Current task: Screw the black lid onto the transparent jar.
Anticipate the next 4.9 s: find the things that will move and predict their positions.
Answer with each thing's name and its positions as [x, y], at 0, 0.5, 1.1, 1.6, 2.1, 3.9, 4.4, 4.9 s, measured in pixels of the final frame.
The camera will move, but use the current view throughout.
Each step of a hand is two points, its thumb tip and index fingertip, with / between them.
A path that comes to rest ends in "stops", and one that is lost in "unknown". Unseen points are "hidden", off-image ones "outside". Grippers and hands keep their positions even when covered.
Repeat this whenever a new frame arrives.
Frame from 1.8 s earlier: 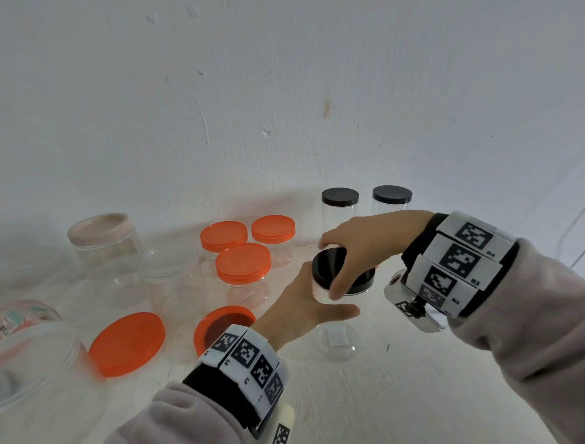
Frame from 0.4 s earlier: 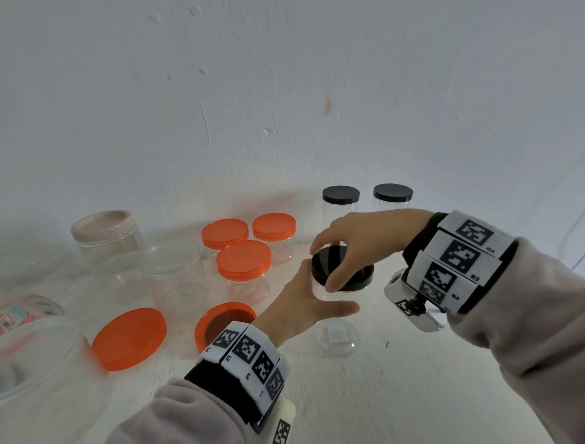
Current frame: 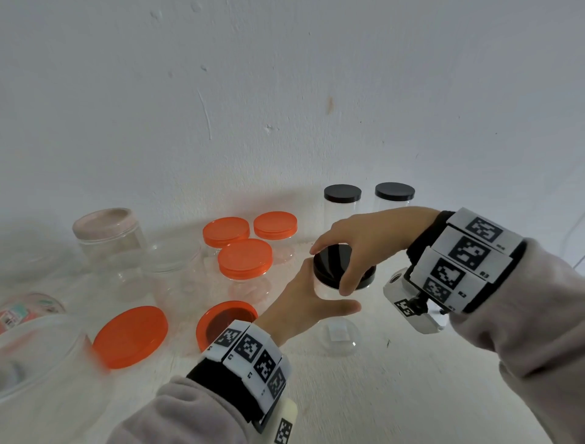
tall transparent jar: [339, 320] [338, 319] [337, 317] [337, 317] [336, 318] [357, 244] [340, 254] [340, 254]
black lid: [345, 267] [345, 267] [344, 268] [344, 270] [344, 270] [381, 209] [365, 212] [338, 217]
wide clear plastic tub: [48, 380] [48, 380] [48, 380] [48, 380] [48, 380] [48, 380] [33, 384] [18, 389]
left hand: [358, 302]/[327, 254] [359, 302]/[329, 255] [359, 303]/[330, 257] [359, 303]/[331, 256] [359, 303]/[331, 256] [88, 348]/[58, 314] unknown
right hand: [334, 292]/[306, 251] [326, 289]/[307, 251] [321, 287]/[318, 254] [324, 286]/[314, 252] [326, 288]/[314, 250] [355, 231]/[375, 220] unknown

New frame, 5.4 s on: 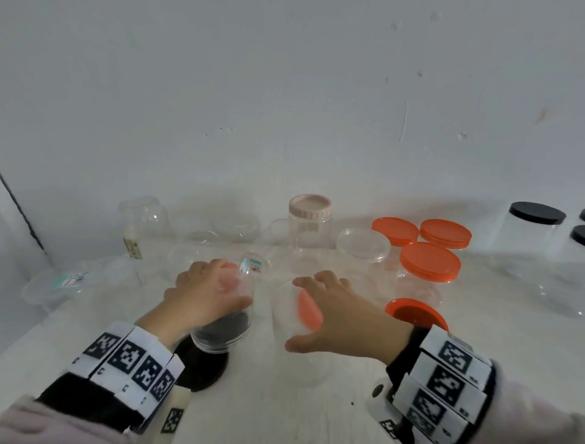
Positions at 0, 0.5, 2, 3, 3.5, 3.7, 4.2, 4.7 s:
wide clear plastic tub: [306, 330] [477, 322] [281, 321] stops
wide transparent jar: [222, 311] [221, 311] [211, 278] [375, 395] [375, 404] [369, 406] [365, 409] [369, 406]
orange lid: [417, 316] [417, 316] [414, 327] [444, 356] [405, 376] [388, 373] [375, 378] [379, 374]
left hand: [253, 301]/[231, 263] [250, 311]/[232, 266] [177, 287]/[198, 269] outside/[344, 362] outside/[365, 344] [363, 440]/[380, 361] [366, 440]/[360, 336] [371, 436]/[360, 340]
right hand: [284, 347]/[288, 278] [463, 320]/[478, 272] [381, 328]/[416, 303] [429, 382]/[429, 322] [385, 411]/[380, 317] [370, 411]/[363, 312] [368, 423]/[343, 323] [352, 417]/[353, 320]

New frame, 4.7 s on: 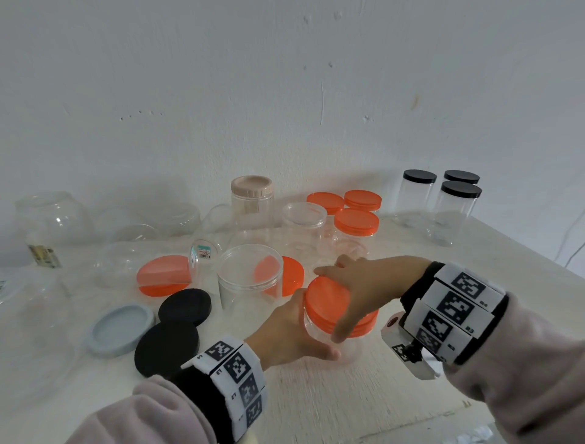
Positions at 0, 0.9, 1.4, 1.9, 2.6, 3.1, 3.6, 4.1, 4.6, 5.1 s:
right hand: [328, 340]/[311, 273] [311, 326]/[313, 270] [315, 325]/[314, 264] [320, 328]/[308, 268] [312, 324]/[315, 270] [309, 324]/[311, 271] [312, 327]/[310, 271] [333, 339]/[304, 273] [338, 341]/[298, 280] [335, 342]/[302, 275]

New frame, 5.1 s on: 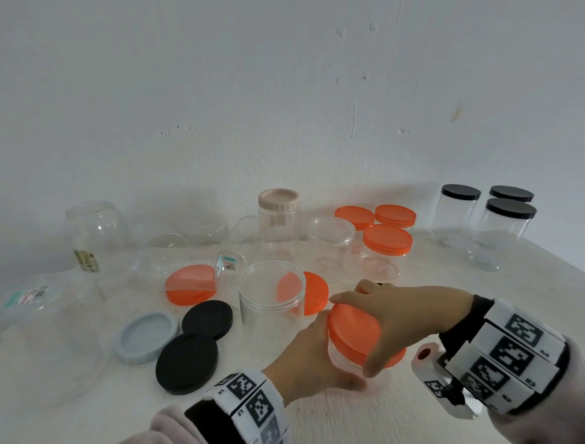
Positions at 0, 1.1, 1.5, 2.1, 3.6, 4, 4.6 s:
wide transparent jar: [360, 368] [357, 371] [362, 366] hidden [449, 272] [454, 275] [454, 275]
orange lid: [367, 335] [364, 333] [364, 328] hidden [450, 249] stops
tall transparent jar: [174, 269] [174, 269] [174, 269] [187, 276] [241, 163] [311, 224] [361, 251]
left hand: [371, 381]/[344, 305] [369, 381]/[344, 305] [372, 379]/[346, 302] [234, 261]/[243, 249] [302, 199]/[254, 135] [362, 251]/[336, 191] [409, 256]/[356, 244]
right hand: [358, 377]/[325, 297] [333, 354]/[336, 289] [332, 353]/[336, 293] unknown

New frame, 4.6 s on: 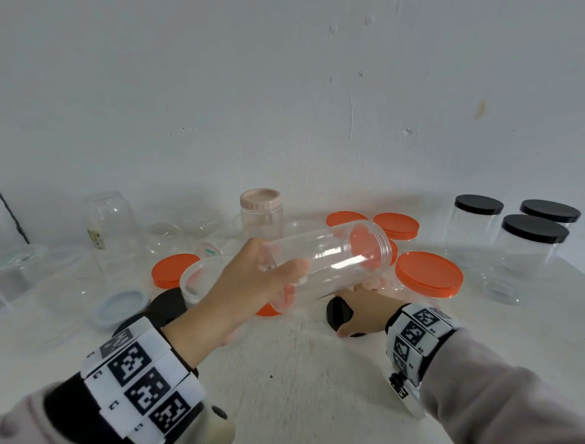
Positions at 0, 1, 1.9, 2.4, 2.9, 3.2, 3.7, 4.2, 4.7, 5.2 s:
tall transparent jar: [329, 259] [290, 318] [314, 330] [315, 333] stops
black lid: [346, 314] [358, 260] [317, 273] [316, 278] stops
left hand: [306, 265]/[285, 248] [290, 376]/[287, 311] [334, 323]/[321, 261] [333, 323]/[315, 266] stops
right hand: [337, 333]/[336, 294] [344, 263]/[354, 237] [309, 290]/[283, 251] [309, 300]/[278, 260] [293, 301]/[294, 266] [304, 307]/[287, 266] [305, 306]/[284, 267] [304, 309]/[286, 267] [305, 309]/[293, 269] [307, 306]/[293, 260]

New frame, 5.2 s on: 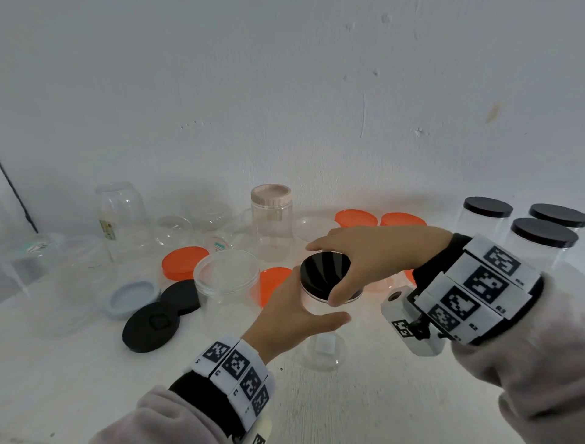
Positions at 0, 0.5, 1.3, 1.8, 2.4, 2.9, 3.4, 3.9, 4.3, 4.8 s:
right hand: [322, 301]/[306, 255] [318, 301]/[306, 259] [313, 298]/[316, 269] [323, 304]/[302, 260] [301, 297]/[321, 269] [303, 299]/[320, 271] [309, 299]/[327, 275] [309, 296]/[318, 265] [304, 300]/[319, 270] [304, 296]/[319, 266]

